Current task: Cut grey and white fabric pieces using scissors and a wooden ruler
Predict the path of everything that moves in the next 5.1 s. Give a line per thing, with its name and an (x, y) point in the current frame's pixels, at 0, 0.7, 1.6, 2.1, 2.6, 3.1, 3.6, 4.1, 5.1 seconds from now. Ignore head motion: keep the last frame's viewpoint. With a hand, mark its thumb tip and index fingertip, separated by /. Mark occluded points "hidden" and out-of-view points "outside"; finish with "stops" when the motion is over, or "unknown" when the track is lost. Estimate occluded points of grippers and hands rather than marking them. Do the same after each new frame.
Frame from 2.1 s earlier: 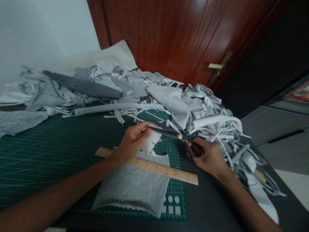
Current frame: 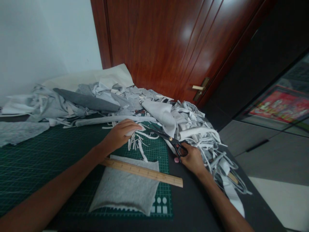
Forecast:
black tailor scissors: (171, 139) (170, 139) (176, 135) (180, 132) (179, 131) (179, 131) stops
small white fabric piece: (133, 131) (128, 137) (130, 137) (129, 136) (128, 135) (136, 133) (139, 137) (142, 140) (142, 151)
left hand: (133, 132)/(143, 132) (134, 123)/(131, 133) (130, 122)/(143, 124) (139, 138)/(143, 130) (134, 125)/(137, 125) (148, 139)/(144, 131) (150, 145)/(151, 130) (150, 152)/(152, 128) (149, 149)/(153, 129)
right hand: (179, 152)/(180, 152) (177, 154)/(179, 154) (176, 151)/(180, 146) (175, 149)/(183, 139) (176, 147)/(182, 139) (176, 147)/(183, 136) (176, 147)/(182, 136) (175, 147)/(182, 135) (176, 148)/(180, 140)

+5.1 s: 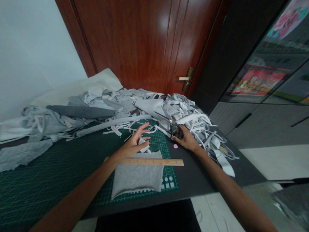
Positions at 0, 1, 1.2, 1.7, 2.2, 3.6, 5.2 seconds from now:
black tailor scissors: (171, 121) (176, 118) (176, 117) (181, 115) (178, 116) (168, 131) (163, 136)
small white fabric piece: (143, 144) (142, 146) (133, 143) (121, 140) (109, 137) stops
dark grey curled fabric strip: hidden hidden hidden hidden hidden (138, 119) (144, 153)
left hand: (149, 142)/(149, 124) (138, 144)/(147, 146) (132, 139)/(134, 144) (120, 130)/(125, 127) (128, 132)/(132, 134) (138, 123)/(138, 126) unknown
right hand: (173, 137)/(176, 129) (176, 133)/(180, 123) (176, 134)/(180, 123) (177, 132)/(181, 121) (175, 133)/(178, 122) (175, 137)/(172, 131) (145, 151)/(143, 152)

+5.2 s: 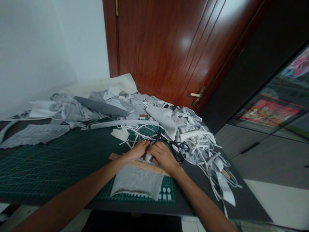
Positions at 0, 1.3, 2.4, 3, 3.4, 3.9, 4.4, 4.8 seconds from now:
dark grey curled fabric strip: (149, 157) (148, 155) (143, 156) (143, 154) (138, 161) (139, 166) (135, 168) (135, 170)
right hand: (150, 155)/(147, 156) (156, 150)/(156, 151) (156, 149)/(154, 149) (155, 149)/(155, 149) (152, 155)/(148, 156) (147, 157)/(146, 154) (152, 152)/(147, 149) (153, 148)/(151, 146)

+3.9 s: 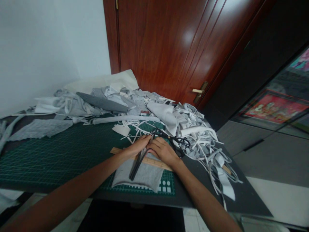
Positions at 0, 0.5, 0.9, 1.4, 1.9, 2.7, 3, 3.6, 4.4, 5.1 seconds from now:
dark grey curled fabric strip: (139, 160) (136, 161) (135, 163) (136, 157) (146, 140) (147, 130) hidden hidden hidden hidden
long curled white fabric piece: (197, 130) (197, 130) (197, 130) (197, 130) (197, 130) (197, 130) (197, 130) (199, 129) (202, 123) (156, 143)
left hand: (156, 138)/(156, 137) (154, 137)/(154, 139) (155, 134)/(150, 144) (156, 136)/(150, 143) (156, 140)/(155, 140) (128, 122)/(131, 121) (131, 124)/(136, 123) (151, 138)/(153, 139) (157, 140)/(159, 128) (140, 156)/(142, 156)
right hand: (147, 151)/(146, 149) (152, 146)/(147, 144) (153, 143)/(151, 141) (157, 141)/(156, 140) (171, 132)/(169, 132) (172, 135)/(169, 133) (181, 132)/(177, 129) (186, 133)/(185, 131) (206, 126)/(203, 125) (199, 132)/(193, 132)

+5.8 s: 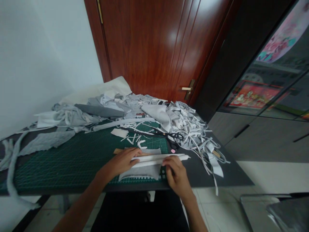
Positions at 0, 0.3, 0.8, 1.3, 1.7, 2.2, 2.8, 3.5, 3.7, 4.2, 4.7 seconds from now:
wooden ruler: (119, 151) (119, 151) (119, 151) (119, 151) (119, 151) (142, 154) (149, 161) (148, 167) (144, 167) (147, 162) (146, 154)
long curled white fabric piece: (154, 159) (153, 161) (148, 164) (147, 166) (147, 166) (146, 166) (145, 167) (146, 168) (146, 168) (146, 167) (145, 163)
left hand: (137, 160)/(141, 159) (137, 155)/(138, 157) (134, 154)/(133, 156) (138, 156)/(144, 155) (140, 160)/(146, 160) (144, 175)/(154, 169) (145, 178)/(154, 171) (145, 179)/(154, 173) (145, 180)/(154, 173) (146, 181)/(154, 176) (145, 181)/(153, 176)
right hand: (168, 167)/(162, 166) (151, 168)/(149, 164) (157, 177)/(154, 177) (152, 165)/(149, 165) (155, 156)/(153, 156) (153, 158)/(152, 156) (163, 165)/(157, 163) (162, 171)/(154, 167) (155, 173)/(148, 168) (158, 167)/(153, 163) (155, 157)/(153, 156)

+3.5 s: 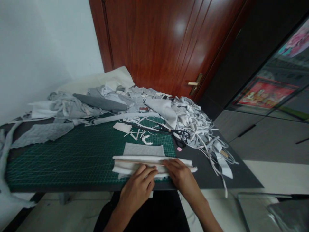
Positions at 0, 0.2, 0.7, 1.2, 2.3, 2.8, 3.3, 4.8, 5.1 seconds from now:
wooden ruler: (154, 164) (150, 164) (152, 159) (151, 150) (164, 149) (165, 149) (164, 150) stops
grey fabric square: (143, 152) (143, 152) (143, 152) (143, 152) (143, 170) (127, 168) (95, 163) stops
long curled white fabric piece: (152, 166) (152, 166) (151, 164) (150, 160) (152, 158) (152, 158) (152, 158) (154, 159) (151, 160)
left hand: (151, 177)/(161, 171) (151, 177)/(161, 171) (152, 179)/(161, 174) (151, 179)/(159, 174) (116, 173)/(113, 173) unknown
right hand: (168, 169)/(159, 164) (161, 171)/(154, 165) (164, 165)/(158, 160) (161, 153)/(158, 152) (173, 151)/(171, 152) (173, 151)/(171, 151) (173, 154)/(168, 151) (173, 156)/(168, 152) (173, 157)/(169, 154)

